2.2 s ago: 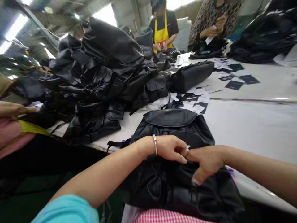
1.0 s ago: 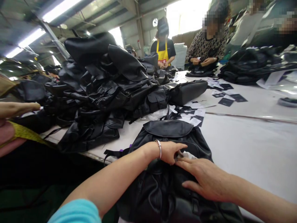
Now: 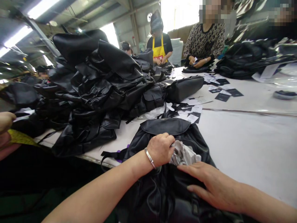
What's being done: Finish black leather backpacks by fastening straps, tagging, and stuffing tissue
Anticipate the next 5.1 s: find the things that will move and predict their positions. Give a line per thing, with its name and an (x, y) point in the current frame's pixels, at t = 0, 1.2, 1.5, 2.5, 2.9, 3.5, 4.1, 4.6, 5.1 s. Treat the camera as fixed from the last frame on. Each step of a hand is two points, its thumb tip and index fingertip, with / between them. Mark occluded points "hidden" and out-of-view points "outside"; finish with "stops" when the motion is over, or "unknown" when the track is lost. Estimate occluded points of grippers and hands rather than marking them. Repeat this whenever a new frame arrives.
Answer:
black leather backpack: (168, 170) (171, 170) (173, 172) (173, 173) (174, 174) (173, 173) (171, 175) (173, 174) (173, 173)
left hand: (174, 149)/(175, 145) (186, 184)/(185, 173) (185, 169)/(185, 165) (187, 153)/(181, 156) (182, 148)/(180, 140) (179, 169)/(178, 167) (170, 208)/(169, 213) (167, 209)/(172, 209) (176, 221)/outside
right hand: (192, 188)/(178, 169) (195, 185)/(184, 169) (192, 181)/(192, 181) (184, 163)/(186, 167) (178, 164)/(177, 164) (182, 158)/(189, 163) (182, 155)/(186, 162) stops

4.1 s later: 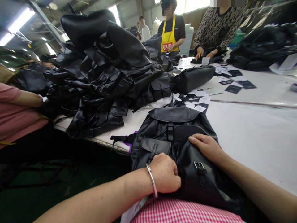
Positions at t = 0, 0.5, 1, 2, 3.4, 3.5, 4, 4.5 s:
black leather backpack: (178, 155) (180, 154) (179, 154) (180, 151) (178, 148) (177, 150) (179, 151) (177, 148)
left hand: (177, 179)/(176, 183) (175, 178)/(180, 178) (183, 188)/(183, 191) (178, 183)/(178, 189) (187, 166)/(190, 164) (194, 175)/(198, 164) (207, 171)/(202, 156) (216, 195)/(209, 158)
right hand: (189, 138)/(192, 145) (190, 139)/(193, 146) (190, 138)/(193, 145) (196, 139)/(196, 141) (221, 177)/(234, 194) (214, 180)/(228, 193) (223, 177)/(214, 166) (207, 154)/(198, 146)

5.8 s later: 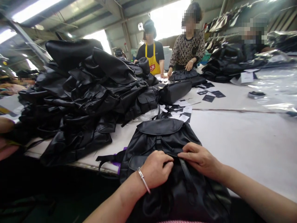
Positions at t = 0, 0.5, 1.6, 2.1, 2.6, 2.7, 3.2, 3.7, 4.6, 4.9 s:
left hand: (173, 164)/(175, 165) (181, 156)/(179, 164) (187, 184)/(186, 184) (185, 177)/(186, 182) (185, 177)/(186, 182) (185, 177)/(186, 182) (184, 178)/(184, 171) (185, 178)/(187, 178) (191, 191)/(192, 183) (190, 187)/(192, 187)
right hand: (186, 157)/(177, 156) (184, 156)/(187, 164) (183, 161)/(191, 164) (185, 173)/(196, 176) (191, 186)/(186, 181) (194, 188)/(187, 191) (191, 151)/(193, 160) (194, 179)/(188, 177) (186, 163)/(196, 177) (189, 165)/(197, 181)

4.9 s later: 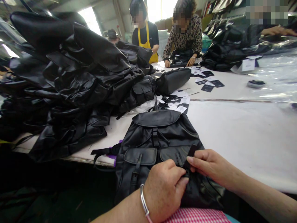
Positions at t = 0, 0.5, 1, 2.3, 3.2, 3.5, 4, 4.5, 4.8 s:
left hand: (186, 180)/(188, 180) (185, 180)/(182, 185) (186, 185)/(184, 186) (189, 185)/(190, 165) (188, 184)/(188, 182) (188, 184)/(189, 183) (187, 189)/(188, 189) (183, 181)/(188, 179) (182, 182)/(184, 186)
right hand: (186, 158)/(194, 173) (202, 179)/(209, 192) (187, 185)/(205, 192) (190, 175)/(198, 184) (196, 172)/(185, 171) (201, 177)/(186, 175) (193, 168)/(189, 171) (201, 183)/(189, 179) (199, 183)/(183, 177)

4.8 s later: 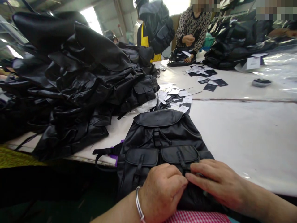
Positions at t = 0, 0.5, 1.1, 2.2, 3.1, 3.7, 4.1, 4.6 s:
black leather backpack: (162, 159) (162, 159) (163, 159) (163, 159) (163, 158) (163, 159) (164, 159) (189, 166)
left hand: (185, 184)/(186, 189) (187, 187)/(187, 193) (186, 177)/(187, 181) (189, 174)/(189, 176) (182, 175)/(185, 178) (194, 178)/(194, 176) (189, 169)/(183, 164) (184, 167)/(181, 171)
right hand: (202, 186)/(186, 179) (193, 169)/(186, 171) (187, 156)/(195, 169) (192, 154)/(196, 167) (213, 197)/(195, 187) (206, 201)/(190, 193) (206, 199)/(187, 190) (189, 163)/(194, 175)

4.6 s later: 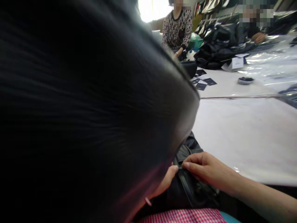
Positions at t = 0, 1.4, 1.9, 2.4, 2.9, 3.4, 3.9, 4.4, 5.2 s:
black leather backpack: (182, 166) (158, 163) (157, 164) stops
left hand: (177, 168)/(175, 173) (184, 172)/(179, 179) (180, 169)/(179, 176) (177, 170)/(175, 176) (176, 171)/(169, 174) (176, 170)/(171, 174) (175, 170)/(170, 174) stops
right hand: (182, 164)/(188, 175) (183, 172)/(186, 184) (181, 186)/(199, 197) (179, 174)/(188, 182) (175, 163)/(180, 170) (182, 170)/(184, 175) (178, 166)/(181, 171) (172, 164)/(174, 168) (180, 166)/(174, 163)

